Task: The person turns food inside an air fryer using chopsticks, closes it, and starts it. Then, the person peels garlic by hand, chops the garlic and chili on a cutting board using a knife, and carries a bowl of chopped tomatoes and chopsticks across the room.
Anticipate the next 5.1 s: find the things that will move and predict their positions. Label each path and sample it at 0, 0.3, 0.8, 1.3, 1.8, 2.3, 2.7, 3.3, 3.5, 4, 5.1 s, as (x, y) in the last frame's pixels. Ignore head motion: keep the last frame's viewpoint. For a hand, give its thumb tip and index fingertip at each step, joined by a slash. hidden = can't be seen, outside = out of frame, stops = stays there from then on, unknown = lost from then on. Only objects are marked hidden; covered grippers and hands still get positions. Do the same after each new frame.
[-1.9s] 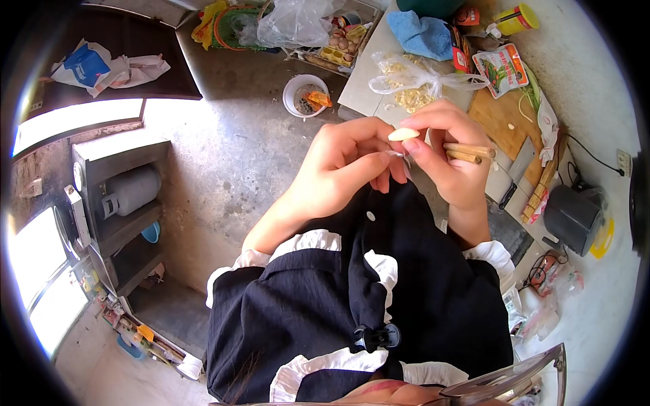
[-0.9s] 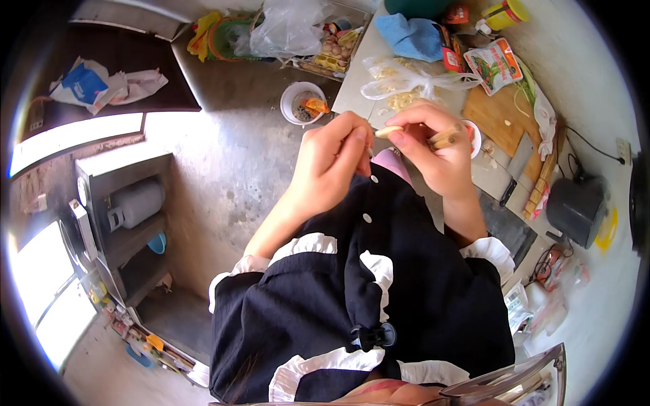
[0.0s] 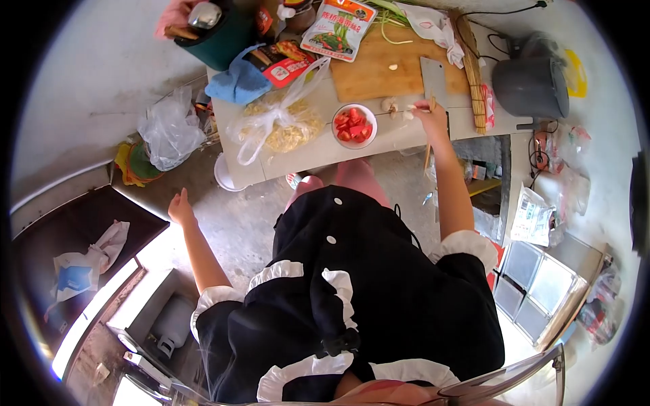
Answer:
peeled garlic clove: (410, 108) (401, 71) (407, 66) (407, 66) (407, 66) (407, 66) (407, 66) (407, 66) (417, 70) stops
peeled garlic clove: (393, 67) (393, 67) (393, 67) (393, 67) (393, 67) (393, 67) (399, 67) (409, 67) stops
pair of wooden chopsticks: (430, 132) (421, 84) (472, 108) (450, 81) (362, 110) (377, 100) (378, 84) stops
steel cleaver with black handle: (434, 81) (434, 81) (434, 81) (434, 81) (434, 81) (433, 89) (438, 94) (432, 67) (424, 65) (424, 66) (416, 66)
left hand: (184, 190)/(183, 193) (181, 194)/(180, 197) (212, 198)/(214, 200) (314, 144)/(320, 149) (340, 139)/(336, 136) (383, 104)/(369, 98) (410, 70)/(398, 60) (412, 73)/(412, 62) (415, 74)/(412, 64) stops
right hand: (412, 109)/(414, 105) (402, 74)/(404, 70) (460, 80)/(455, 87) (453, 93)/(447, 91) (378, 139)/(367, 131) (439, 117)/(451, 108) (450, 118)/(451, 117) (451, 89)/(453, 80) (444, 85)/(445, 77) (447, 88)/(448, 80) (441, 84)/(444, 80)

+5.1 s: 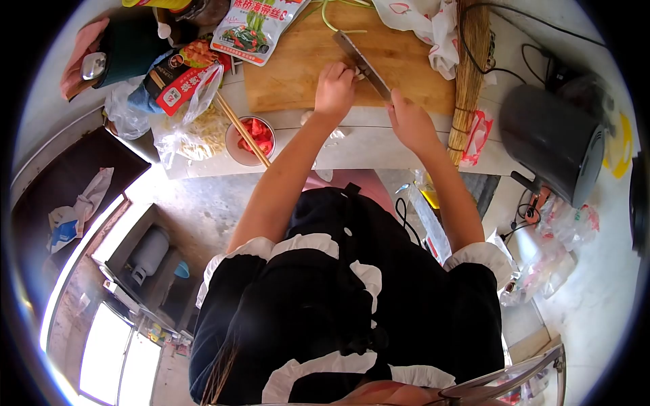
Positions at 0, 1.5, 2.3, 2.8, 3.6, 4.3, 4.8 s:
steel cleaver with black handle: (365, 68) (362, 59) (359, 62) stops
right hand: (388, 106)/(396, 101) (388, 96)/(395, 85) (382, 102)/(387, 92) (384, 98)/(390, 89) (381, 100)/(386, 88) stops

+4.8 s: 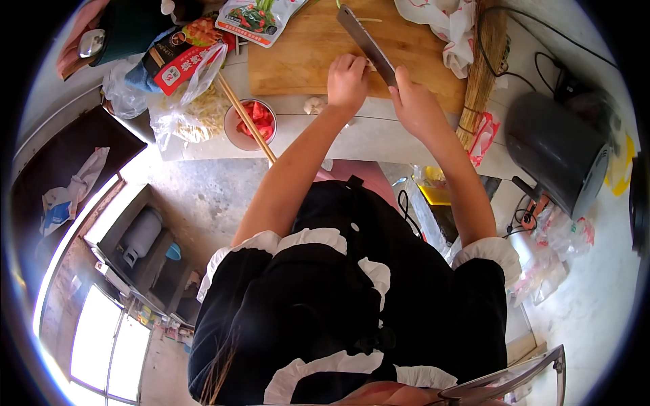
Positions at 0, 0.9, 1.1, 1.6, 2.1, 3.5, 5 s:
steel cleaver with black handle: (369, 48) (370, 52) (370, 51) (369, 48) (366, 52) (368, 52) (397, 78)
left hand: (366, 69)/(365, 67) (365, 68)/(364, 66) (365, 70)/(365, 68) (367, 74)/(369, 73) (367, 77)/(369, 73) (365, 77)/(370, 72) (353, 106)/(354, 106)
right hand: (392, 88)/(398, 76) (389, 94)/(397, 85) (392, 91)/(399, 83) (395, 87)/(402, 77) (391, 91)/(397, 78) (395, 90)/(401, 81) (437, 72)/(428, 65)

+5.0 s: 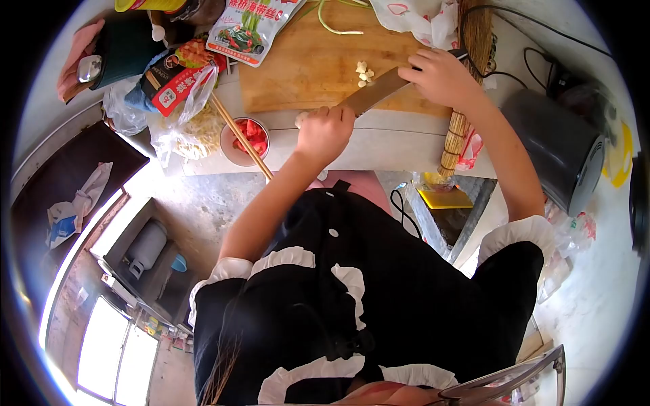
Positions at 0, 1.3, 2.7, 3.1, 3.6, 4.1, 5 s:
steel cleaver with black handle: (379, 89) (377, 76) (364, 71) (371, 77) (358, 91) (361, 91) (365, 84)
left hand: (338, 120)/(339, 120) (336, 103)/(336, 103) (332, 104)/(331, 104) (337, 110)/(336, 109) (318, 90)/(319, 88) (324, 72)/(332, 65) (330, 65)/(334, 60)
right hand: (419, 80)/(410, 74) (405, 69)/(401, 57) (397, 60)/(390, 49) (406, 66)/(402, 55) (414, 110)/(399, 94) (386, 132)/(380, 108) (386, 121)/(384, 101)

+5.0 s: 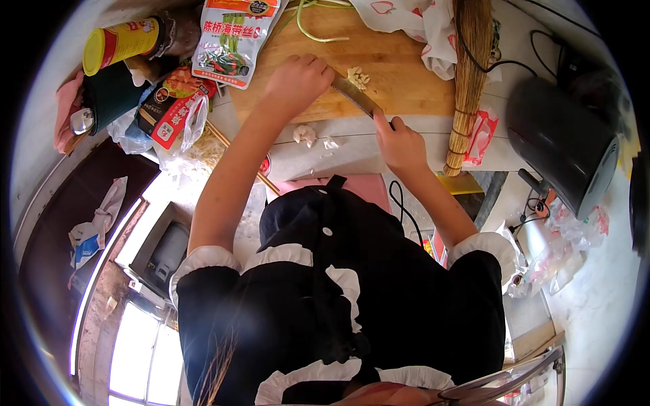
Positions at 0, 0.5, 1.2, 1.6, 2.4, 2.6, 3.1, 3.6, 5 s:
right hand: (382, 132)/(378, 112) (380, 129)/(377, 112) (379, 138)/(377, 119) (379, 136)/(377, 119) (377, 140)/(375, 122) (376, 140)/(374, 123) (376, 138)/(375, 122) (376, 136)/(375, 123) (390, 121)/(383, 105)

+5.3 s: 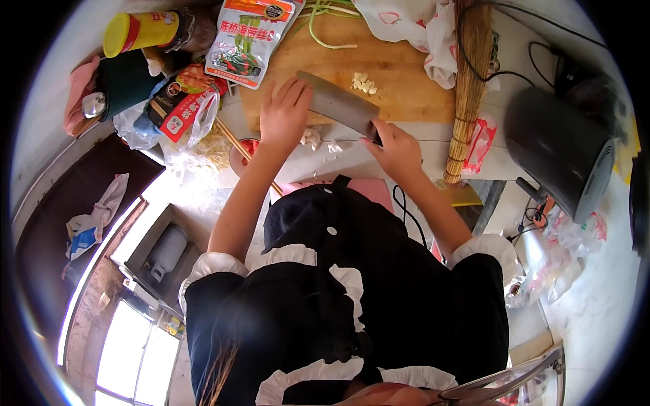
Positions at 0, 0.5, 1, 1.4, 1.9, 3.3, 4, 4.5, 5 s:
steel cleaver with black handle: (340, 105) (329, 94) (323, 94) (302, 104) (300, 105) (300, 105) (300, 105) hidden hidden
dried red chili pepper: hidden hidden hidden hidden hidden (134, 140) (151, 124) (156, 96) (158, 102)
left hand: (305, 103)/(310, 89) (264, 167)/(257, 150) (237, 221)/(226, 212) (189, 223)/(183, 215) (161, 216)/(158, 209) (165, 224)/(163, 219) (166, 193)/(167, 188) (150, 126)/(146, 122) (138, 121)/(132, 120)
right hand: (366, 140)/(375, 123) (350, 136)/(358, 119) (328, 139)/(334, 126) (305, 142)/(313, 135) (150, 202)/(148, 197) (132, 139)/(135, 131) (151, 125)/(150, 120) (161, 104)/(162, 100) (156, 96)/(151, 96)

